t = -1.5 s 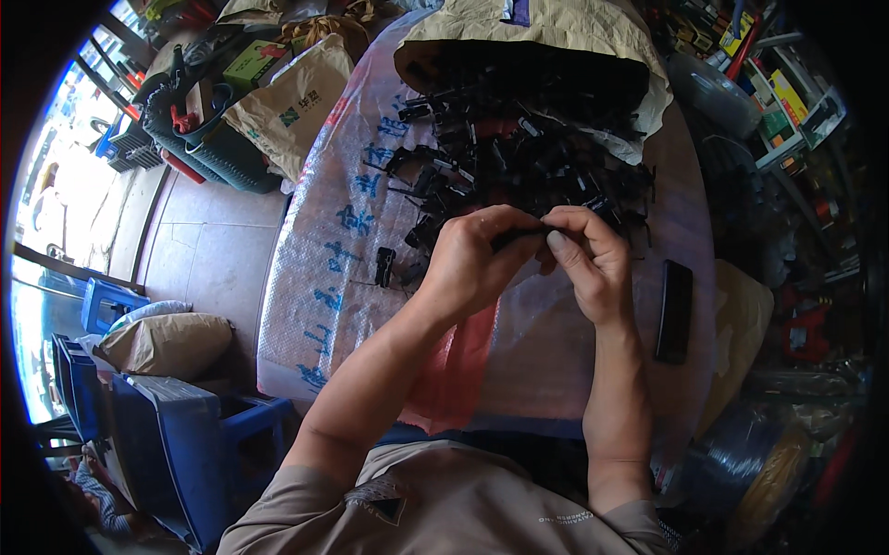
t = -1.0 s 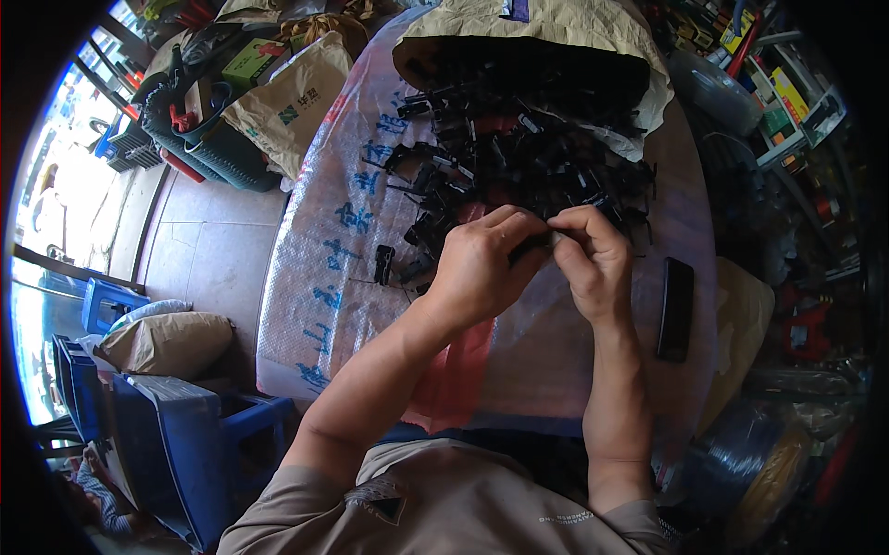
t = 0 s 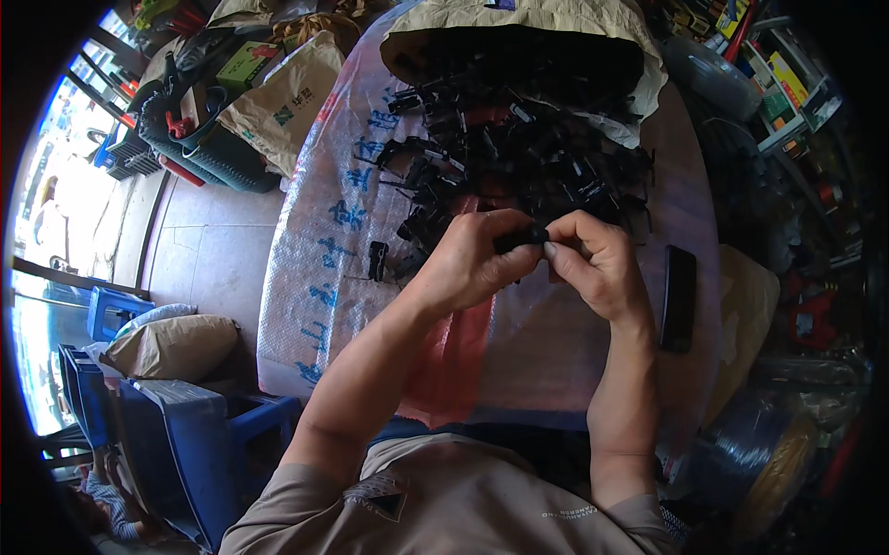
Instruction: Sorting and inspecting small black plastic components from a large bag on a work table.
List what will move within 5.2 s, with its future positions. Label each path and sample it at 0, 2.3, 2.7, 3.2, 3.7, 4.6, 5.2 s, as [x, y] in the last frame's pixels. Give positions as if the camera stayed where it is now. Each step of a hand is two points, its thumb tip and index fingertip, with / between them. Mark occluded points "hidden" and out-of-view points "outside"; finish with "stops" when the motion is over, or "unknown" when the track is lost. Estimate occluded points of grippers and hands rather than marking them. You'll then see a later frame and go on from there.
handful of black plastic pieces: [507, 241] [505, 226] hidden hidden hidden [505, 231] [480, 215]
black plastic component with stem: hidden [542, 213] [536, 214] [535, 216] [535, 226] [528, 228] hidden
left hand: [532, 253]/[529, 238] [523, 222]/[527, 205] [531, 227]/[530, 213] [530, 221]/[529, 216] [527, 241]/[529, 216] [524, 238]/[525, 224] [519, 214]/[524, 190]
right hand: [551, 244]/[551, 242] [564, 201]/[551, 194] [550, 216]/[543, 206] [551, 225]/[547, 212] [542, 239]/[538, 239] [544, 236]/[549, 229] [585, 199]/[570, 203]

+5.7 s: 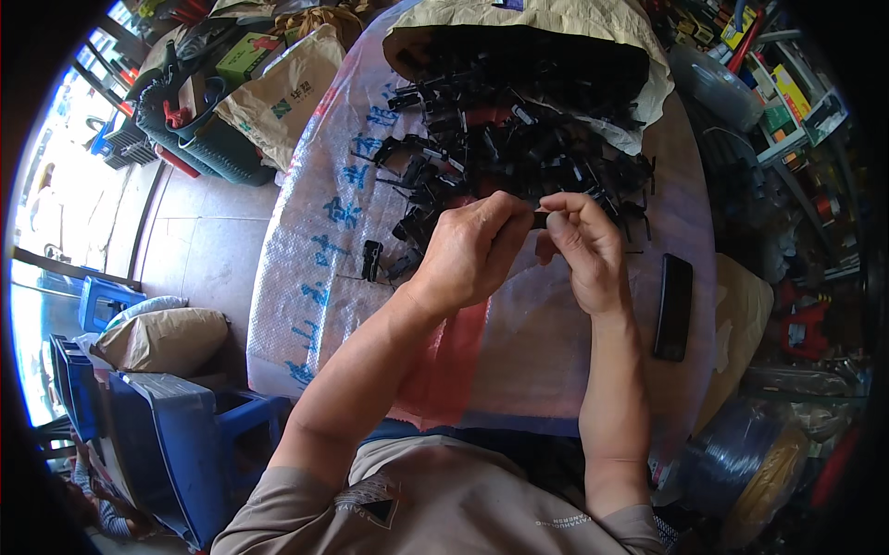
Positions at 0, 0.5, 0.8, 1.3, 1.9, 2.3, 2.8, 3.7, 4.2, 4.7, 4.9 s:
handful of black plastic pieces: [492, 229] [507, 242] [503, 242] [496, 241] [452, 221] [494, 229] hidden hidden [505, 240] [460, 237] [482, 253]
black plastic component with stem: [539, 219] [537, 221] [541, 225] [522, 235] hidden hidden hidden hidden hidden hidden hidden
black plastic component with stem: hidden hidden hidden hidden [564, 223] [546, 219] [531, 212] [544, 223] [532, 235] hidden hidden
left hand: [528, 229]/[526, 218] [529, 232]/[523, 229] [522, 216]/[524, 224] [517, 248]/[519, 223] [463, 172]/[468, 183] [531, 243]/[528, 198] [520, 223]/[520, 210] [529, 231]/[531, 219] [525, 246]/[531, 224] [472, 181]/[472, 189] [513, 197]/[508, 210]
right hand: [552, 217]/[543, 211] [546, 229]/[538, 217] [547, 233]/[543, 227] [529, 249]/[524, 245] [557, 230]/[561, 212] [574, 200]/[556, 213] [550, 213]/[541, 209] [547, 237]/[542, 231] [546, 241]/[541, 238] [542, 220]/[547, 203] [541, 219]/[546, 206]

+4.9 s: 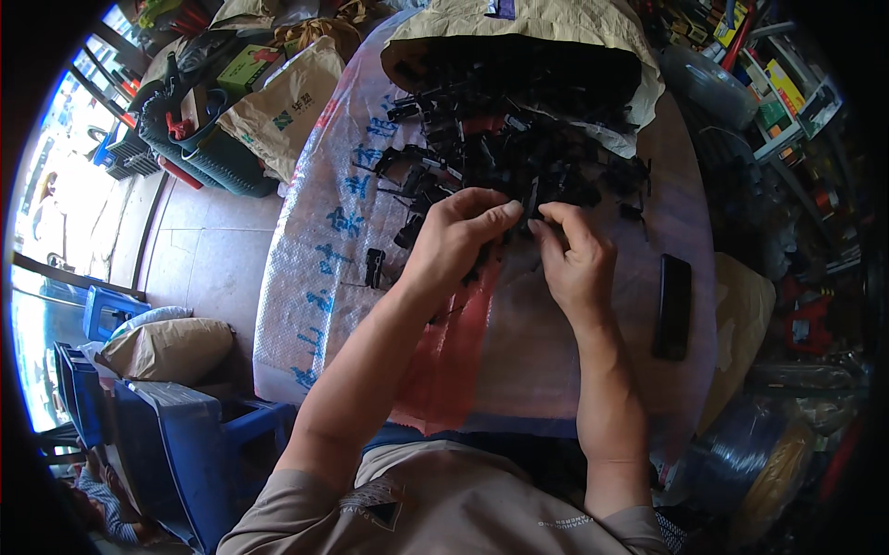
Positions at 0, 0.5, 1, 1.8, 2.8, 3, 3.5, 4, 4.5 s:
handful of black plastic pieces: [481, 258] [479, 267] [499, 237] [475, 253] [482, 255] [439, 215] [458, 242] [490, 225] [493, 235]
black plastic component with stem: [532, 208] [533, 232] [540, 224] [507, 202] [531, 229] hidden hidden hidden hidden
black plastic component with stem: hidden hidden hidden hidden hidden [538, 234] [551, 217] [535, 217] [532, 217]
left hand: [510, 203]/[506, 215] [509, 215]/[519, 231] [529, 235]/[530, 225] [494, 202]/[506, 191] [493, 210]/[517, 206] [434, 168]/[455, 169] [471, 190]/[478, 188] [531, 232]/[526, 213] [526, 228]/[526, 225]
right hand: [539, 223]/[543, 210] [549, 228]/[547, 212] [548, 227]/[544, 213] [536, 253]/[535, 226] [560, 236]/[557, 231] [541, 245]/[547, 222] [577, 211]/[568, 193] [558, 216]/[544, 201] [547, 227]/[537, 208]

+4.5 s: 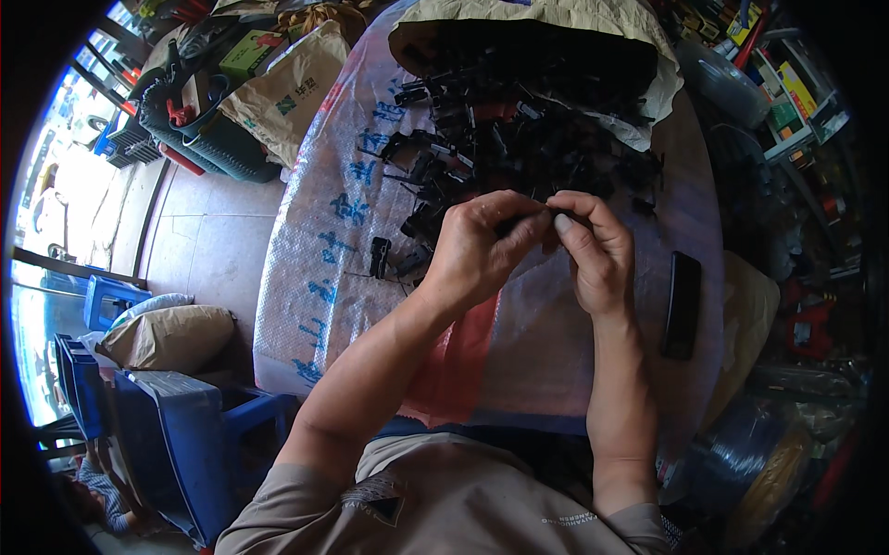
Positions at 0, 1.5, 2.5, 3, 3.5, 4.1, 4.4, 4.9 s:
handful of black plastic pieces: [507, 226] [525, 246] hidden hidden hidden hidden hidden hidden
black plastic component with stem: [547, 210] [548, 240] hidden hidden hidden hidden hidden hidden
handful of black plastic pieces: hidden hidden hidden [539, 203] [479, 182] [502, 210] [495, 218] [530, 235]
black plastic component with stem: hidden hidden hidden hidden hidden [538, 220] [573, 216] [569, 226]
left hand: [542, 221]/[541, 217] [544, 258]/[537, 240] [242, 147]/[228, 150] [548, 178]/[540, 169] [490, 167]/[489, 145] [513, 175]/[520, 186] [500, 160]/[516, 174] [560, 244]/[564, 210]
right hand: [563, 220]/[553, 200] [555, 253]/[552, 254] [565, 228]/[570, 226] [570, 224]/[570, 213] [536, 237]/[529, 216] [542, 245]/[543, 198] [600, 201]/[579, 200] [585, 197]/[576, 212]

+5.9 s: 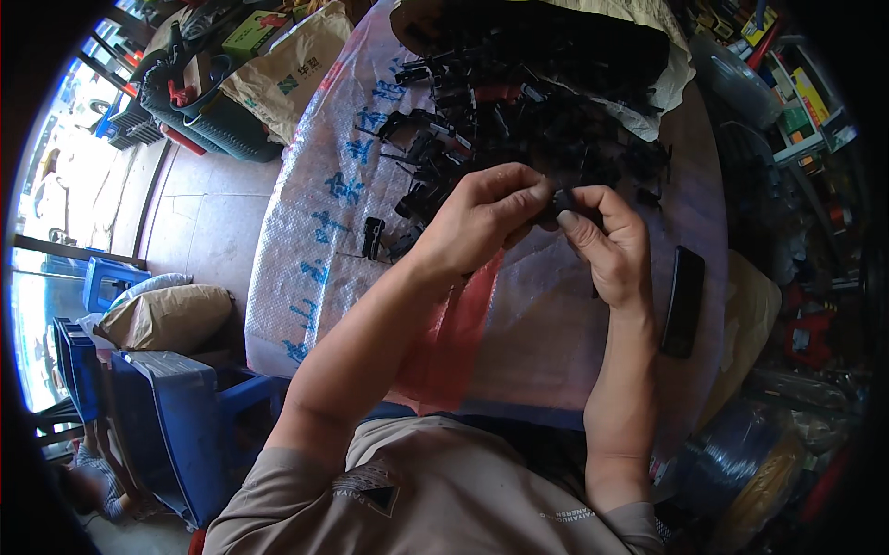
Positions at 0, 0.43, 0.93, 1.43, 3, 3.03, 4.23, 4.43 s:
handful of black plastic pieces: [527, 220] [527, 221] [525, 261] [517, 251] [511, 242] [513, 249] [490, 204] [484, 182]
black plastic component with stem: [563, 203] [550, 211] [588, 229] [579, 211] [567, 198] [570, 204] hidden hidden
black plastic component with stem: hidden hidden hidden hidden hidden hidden [503, 252] [511, 221]
left hand: [545, 191]/[551, 189] [543, 230]/[542, 199] [565, 216]/[569, 231] [558, 222]/[568, 214] [547, 198]/[559, 188] [554, 210]/[562, 197] [486, 160]/[507, 161] [474, 140]/[506, 155]
right hand: [569, 211]/[561, 202] [558, 223]/[550, 221] [626, 199]/[623, 157] [602, 199]/[595, 172] [576, 210]/[575, 216] [578, 208]/[576, 213] [500, 257]/[510, 246] [545, 246]/[549, 236]

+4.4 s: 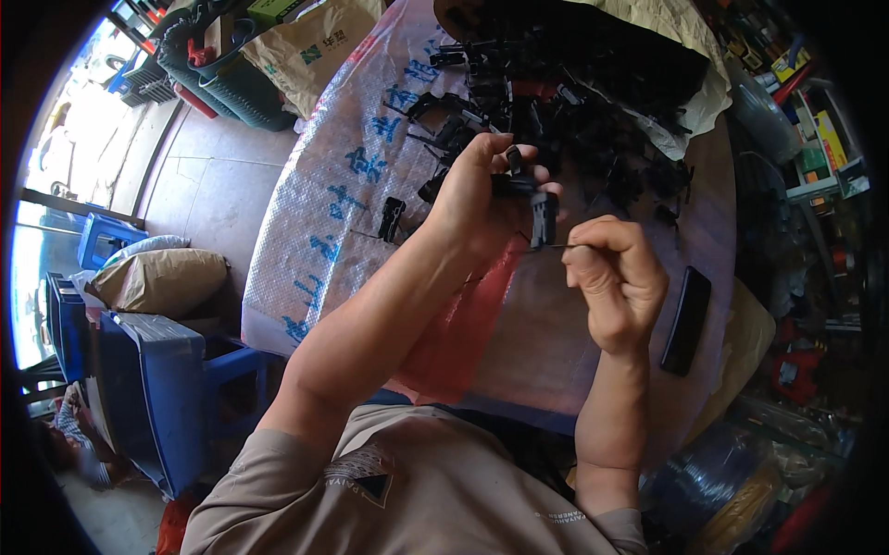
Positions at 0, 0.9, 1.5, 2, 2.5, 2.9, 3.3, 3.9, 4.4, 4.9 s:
handful of black plastic pieces: [513, 178] [560, 215] [531, 203] [535, 241] [551, 202] [555, 209] [451, 132] [531, 181] [542, 194] hidden
black plastic component with stem: [543, 221] [598, 215] [561, 175] [579, 217] [588, 202] [586, 205] hidden hidden hidden hidden
black plastic component with stem: hidden hidden hidden hidden hidden hidden hidden [563, 191] [587, 210] hidden
left hand: [508, 133]/[538, 153] [580, 232]/[586, 197] [551, 164]/[569, 175] [574, 211]/[576, 216] [581, 211]/[578, 202] [580, 211]/[575, 202] [440, 95]/[466, 88] [548, 195]/[553, 170] [570, 217]/[581, 198] [280, 95]/[264, 91]
right hand: [574, 251]/[579, 241] [602, 225]/[599, 224] [587, 219]/[587, 204] [590, 211]/[591, 198] [603, 207]/[595, 195] [598, 213]/[593, 205] [480, 282]/[481, 261] [581, 215]/[587, 207] [609, 212]/[612, 187] [626, 209]/[623, 194]

